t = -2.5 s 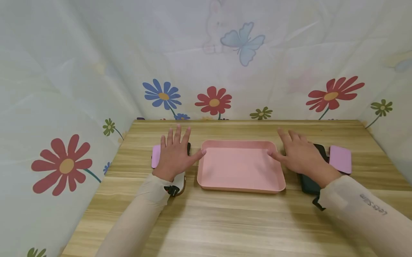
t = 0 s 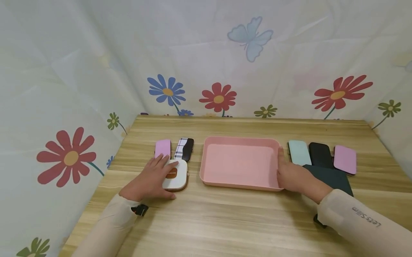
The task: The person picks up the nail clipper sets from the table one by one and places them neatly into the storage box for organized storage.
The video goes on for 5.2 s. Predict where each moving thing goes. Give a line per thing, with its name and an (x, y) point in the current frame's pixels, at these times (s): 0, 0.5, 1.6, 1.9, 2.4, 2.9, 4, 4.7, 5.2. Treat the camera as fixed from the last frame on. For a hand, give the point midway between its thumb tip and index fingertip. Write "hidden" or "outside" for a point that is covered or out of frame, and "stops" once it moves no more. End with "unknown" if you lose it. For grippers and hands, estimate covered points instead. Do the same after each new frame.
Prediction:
white square case with orange label: (173, 174) (173, 174) (179, 171) (187, 166) (208, 158) (223, 153) stops
left hand: (181, 177) (181, 176) (186, 172) (193, 166) (213, 157) (227, 153) (227, 159) stops

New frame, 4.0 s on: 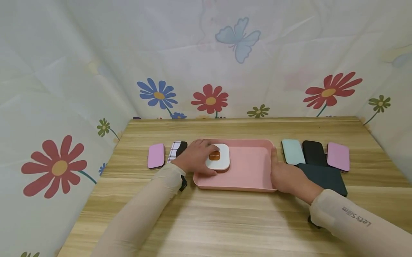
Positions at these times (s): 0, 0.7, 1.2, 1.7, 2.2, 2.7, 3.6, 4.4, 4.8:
black and white plaid case: (176, 150) (176, 150) (176, 150) (178, 151) (179, 153) (179, 152) (180, 156) (194, 154) (211, 153)
left hand: (221, 161) (221, 159) (219, 159) (205, 149) (188, 152) (187, 154) (189, 157) (202, 154) (217, 154)

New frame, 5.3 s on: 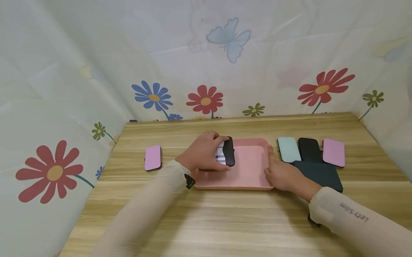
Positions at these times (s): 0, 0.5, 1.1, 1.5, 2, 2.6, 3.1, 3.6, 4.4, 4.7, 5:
black and white plaid case: (225, 152) (242, 156) (252, 159) (256, 160) (259, 159) (261, 157) (260, 157) (257, 156) stops
left hand: (232, 153) (247, 156) (256, 161) (260, 163) (262, 163) (264, 160) (264, 157) (249, 151) (215, 149) (200, 150) (186, 152)

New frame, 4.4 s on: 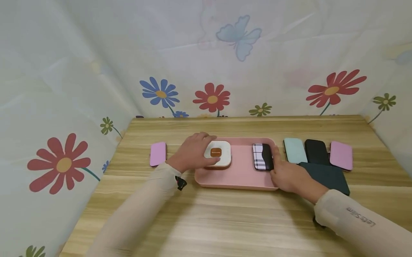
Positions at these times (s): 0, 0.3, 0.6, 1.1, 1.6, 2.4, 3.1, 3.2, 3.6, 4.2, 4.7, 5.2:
pink nail clipper case: (158, 153) (158, 153) (158, 153) (160, 153) (159, 153) (160, 154) (181, 150) (184, 150) (197, 150) (216, 149) (229, 149) (240, 152)
left hand: (221, 147) (206, 148) (191, 150) (171, 153) (166, 154) (168, 154) (189, 151) (191, 151) (204, 150) (221, 150) (233, 152) (244, 154)

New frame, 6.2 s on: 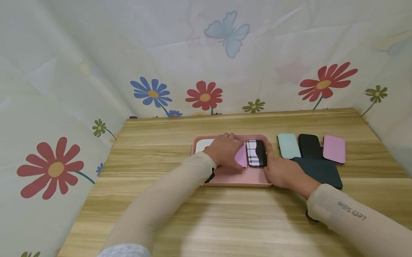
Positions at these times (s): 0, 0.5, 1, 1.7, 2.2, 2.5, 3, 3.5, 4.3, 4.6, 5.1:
left hand: (245, 156) (247, 157) (247, 157) (247, 155) (246, 154) (244, 151) (229, 146) (213, 149) (203, 152) (199, 154) (198, 154)

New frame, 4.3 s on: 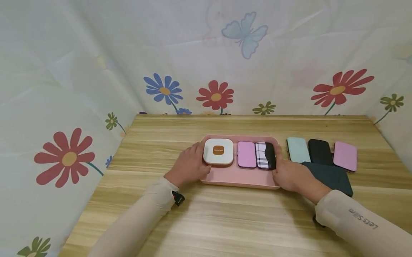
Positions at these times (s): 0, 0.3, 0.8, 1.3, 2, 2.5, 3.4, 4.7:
right hand: (277, 155) (277, 155) (277, 155) (277, 154) (311, 169) (318, 178) (320, 179) (322, 183)

